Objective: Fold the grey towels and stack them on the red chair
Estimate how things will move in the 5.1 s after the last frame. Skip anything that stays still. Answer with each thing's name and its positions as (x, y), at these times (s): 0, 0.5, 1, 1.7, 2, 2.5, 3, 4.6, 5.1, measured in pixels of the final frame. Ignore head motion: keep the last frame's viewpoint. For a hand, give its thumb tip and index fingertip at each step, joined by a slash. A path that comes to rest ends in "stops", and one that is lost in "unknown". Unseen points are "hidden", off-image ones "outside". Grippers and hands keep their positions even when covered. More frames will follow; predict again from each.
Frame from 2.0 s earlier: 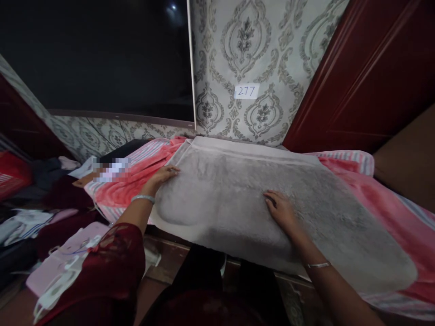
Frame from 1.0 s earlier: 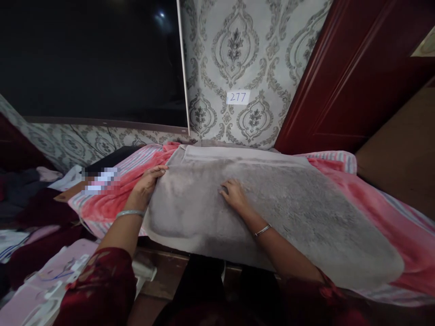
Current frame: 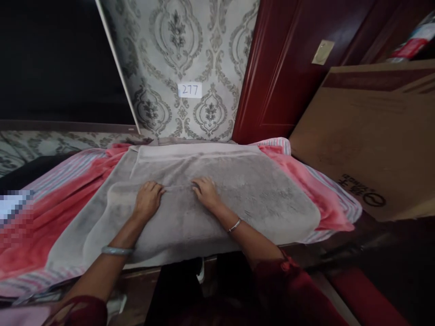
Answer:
grey plush towel: (204, 199) (203, 201) (205, 199) (206, 199) (205, 200) (208, 197) (208, 197) (239, 234) (221, 185)
left hand: (164, 190)/(164, 192) (160, 180)/(159, 183) (160, 185)/(159, 187) (159, 184)/(157, 187) (160, 184)/(158, 188) (161, 183)/(158, 187) (161, 183)/(159, 188) (37, 206)/(47, 197) unknown
right hand: (194, 188)/(191, 182) (252, 187)/(248, 181) (252, 187)/(250, 188) (259, 180)/(253, 180) (256, 181)/(250, 182) (284, 186)/(275, 180) (284, 185)/(278, 183) (395, 183)/(381, 179) unknown

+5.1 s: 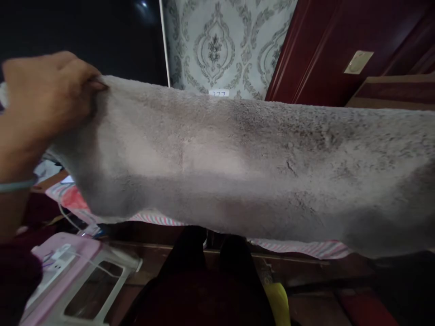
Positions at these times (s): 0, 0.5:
grey plush towel: (233, 170) (229, 152)

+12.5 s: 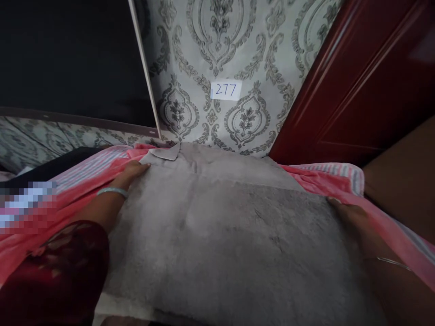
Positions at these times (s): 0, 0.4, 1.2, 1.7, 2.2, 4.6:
grey plush towel: (231, 243) (233, 227) (226, 232) stops
left hand: (150, 166)/(143, 171) (143, 159)/(139, 162) (217, 189)/(219, 175) (196, 183)/(200, 174) (174, 176)/(171, 166) (184, 218)/(184, 195)

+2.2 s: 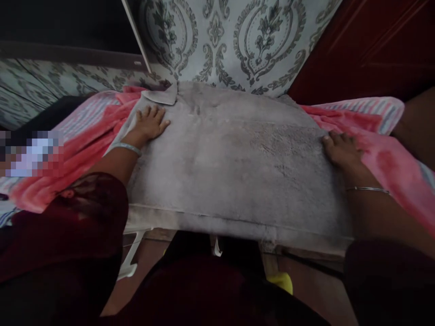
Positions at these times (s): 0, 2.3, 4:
left hand: (172, 122)/(167, 112) (188, 162)/(186, 141) (150, 119)/(149, 110)
right hand: (319, 136)/(323, 133) (276, 173)/(279, 156) (322, 138)/(324, 132)

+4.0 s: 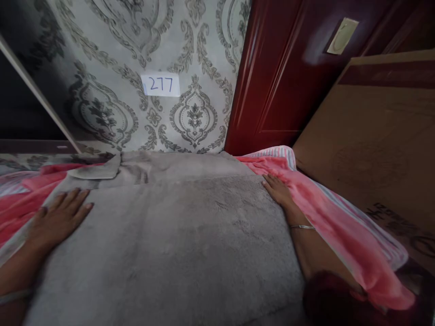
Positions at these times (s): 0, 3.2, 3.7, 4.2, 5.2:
grey plush towel: (180, 249) (192, 263) (193, 246) (178, 267) (196, 241)
left hand: (83, 204)/(84, 191) outside outside (193, 225)/(201, 209) (153, 246)/(158, 227)
right hand: (264, 183)/(263, 177) (313, 224)/(320, 246) unknown

